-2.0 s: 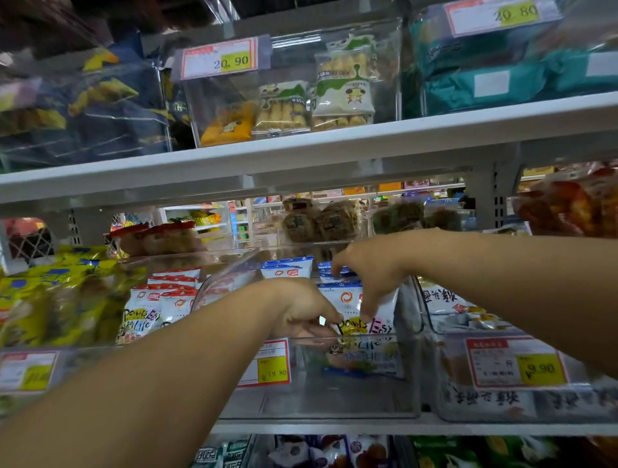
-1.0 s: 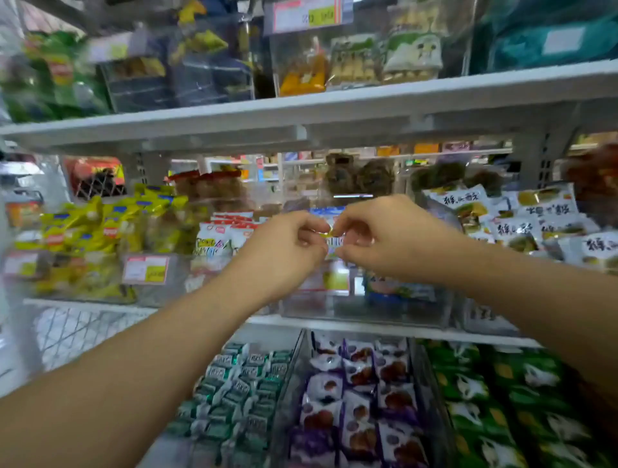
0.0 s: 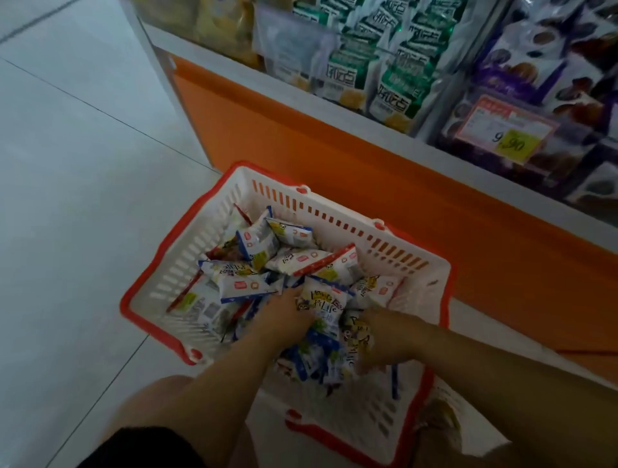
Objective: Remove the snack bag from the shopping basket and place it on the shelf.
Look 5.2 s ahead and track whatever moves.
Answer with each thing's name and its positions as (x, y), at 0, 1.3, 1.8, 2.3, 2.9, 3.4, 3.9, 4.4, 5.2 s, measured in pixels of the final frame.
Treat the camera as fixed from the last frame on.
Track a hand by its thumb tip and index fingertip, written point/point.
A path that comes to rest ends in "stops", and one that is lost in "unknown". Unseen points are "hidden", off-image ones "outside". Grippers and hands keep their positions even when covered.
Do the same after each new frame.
white snack bag with blue edges: (355, 340) (433, 196) hidden hidden hidden outside outside hidden hidden
white snack bag with blue edges: (323, 309) (331, 117) hidden hidden hidden hidden hidden hidden hidden
left hand: (316, 314)/(304, 298) (330, 121)/(308, 87) unknown
right hand: (354, 375)/(360, 324) (482, 207)/(485, 187) unknown

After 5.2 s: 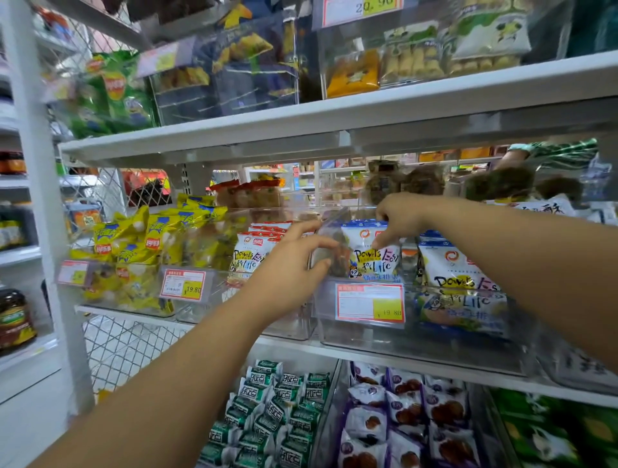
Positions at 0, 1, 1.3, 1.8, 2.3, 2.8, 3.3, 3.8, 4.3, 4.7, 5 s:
white snack bag with red edges: outside outside outside outside outside outside outside outside outside (136, 364) (98, 333)
white snack bag with red edges: outside outside outside outside outside outside outside outside outside (51, 400) outside
left hand: (329, 260)/(343, 247) (290, 350)/(311, 332) outside outside outside outside outside outside outside/(155, 467) (38, 344)/(127, 344) (9, 311)/(71, 337)
right hand: (371, 250)/(388, 232) (315, 301)/(317, 293) outside outside outside outside outside outside outside/(132, 449) (122, 352)/(172, 327) (116, 335)/(143, 301)

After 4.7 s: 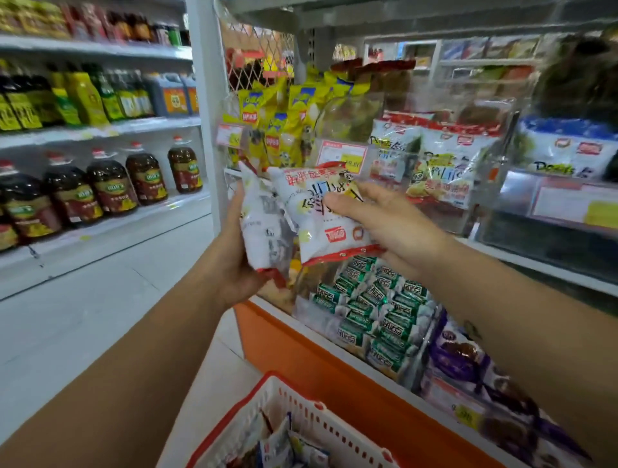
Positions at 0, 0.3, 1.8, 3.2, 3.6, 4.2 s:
white snack bag with red edges: (323, 212) (301, 185) (370, 144) (381, 130) stops
white snack bag with red edges: (265, 224) (232, 170) (290, 60) (372, 151) (382, 155) (377, 156)
left hand: (245, 180)/(297, 199) (220, 149)/(253, 184) (283, 51)/(287, 67) (354, 125)/(372, 136) (365, 160)/(371, 172) (362, 160)/(359, 176)
right hand: (318, 199)/(331, 194) (302, 186)/(312, 164) (373, 149)/(389, 142) (371, 151)/(384, 148) (400, 157)/(408, 150) (428, 183)/(430, 193)

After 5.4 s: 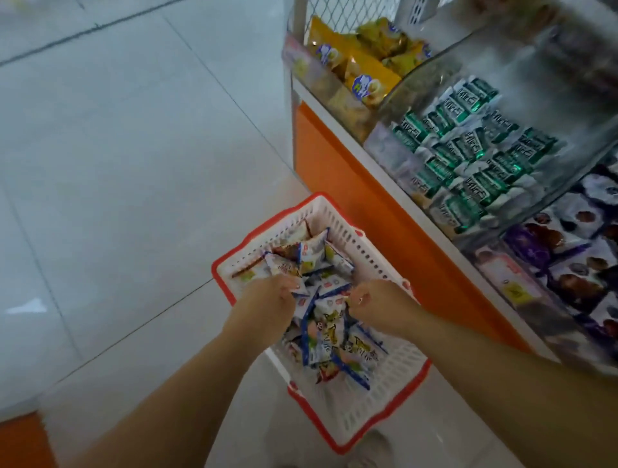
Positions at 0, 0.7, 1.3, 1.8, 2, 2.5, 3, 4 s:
white snack bag with blue edges: (359, 355) (357, 357) (370, 313) (560, 263) outside hidden hidden hidden
white snack bag with blue edges: (283, 267) (286, 273) (303, 287) (397, 191) (546, 140) hidden hidden hidden
left hand: (283, 290)/(295, 289) (296, 285)/(290, 275) (301, 298)/(287, 294) (378, 200)/(381, 116) (561, 137)/(566, 68) unknown
right hand: (356, 311)/(367, 321) (348, 364)/(369, 331) (363, 329)/(378, 313) (533, 296)/(518, 235) outside/(544, 184) unknown

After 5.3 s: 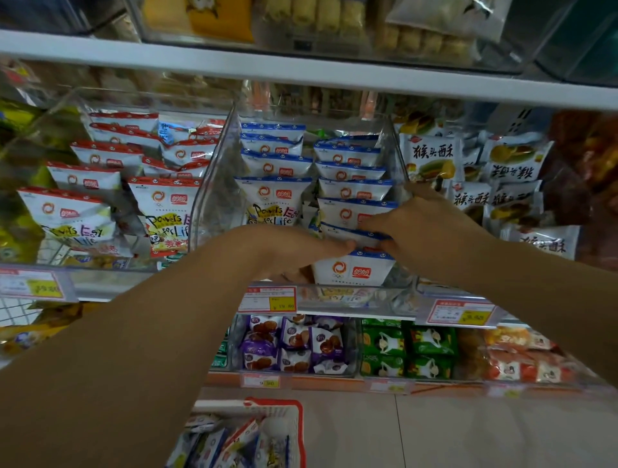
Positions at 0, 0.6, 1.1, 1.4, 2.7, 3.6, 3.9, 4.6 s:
white snack bag with blue edges: outside outside outside hidden outside outside outside (224, 189)
white snack bag with blue edges: hidden hidden hidden hidden outside outside (114, 457) (195, 235)
left hand: (361, 247)/(343, 268) (343, 226)/(326, 233) (207, 279)/(221, 260) outside outside/(191, 461) outside/(91, 437) (71, 440)/(131, 418) (207, 257)/(123, 131)
right hand: (374, 238)/(354, 220) (364, 256)/(353, 246) (233, 354)/(224, 341) outside outside (117, 460)/outside (68, 437)/(111, 433) (195, 241)/(195, 185)

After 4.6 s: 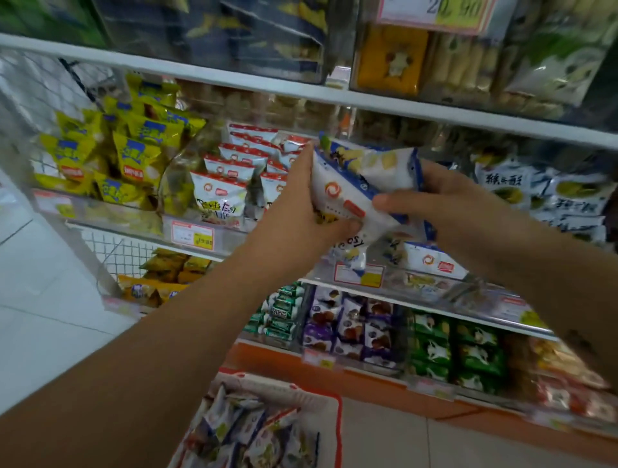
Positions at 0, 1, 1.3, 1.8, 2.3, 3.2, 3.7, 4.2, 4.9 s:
white snack bag with blue edges: (381, 178) (366, 211) (369, 208) (367, 204) (367, 204) hidden hidden hidden hidden
white snack bag with blue edges: (348, 207) (364, 242) (363, 237) (349, 236) (347, 235) hidden hidden hidden hidden
white snack bag with blue edges: hidden hidden hidden hidden hidden (281, 453) (292, 444) (294, 438) (254, 427)
left hand: (358, 221)/(316, 139) (336, 222)/(335, 222) (334, 212)/(335, 218) (335, 216)/(338, 202) (331, 220)/(344, 196) (229, 462)/(234, 449) (247, 457)/(249, 449) (255, 446)/(257, 439) (276, 451)/(253, 400)
right hand: (366, 206)/(361, 175) (370, 197)/(372, 194) (371, 195)/(377, 196) (358, 248)/(347, 256) (356, 242)/(347, 247) (295, 441)/(295, 441) (296, 457)/(291, 437) (303, 442)/(295, 435) (246, 413)/(267, 413)

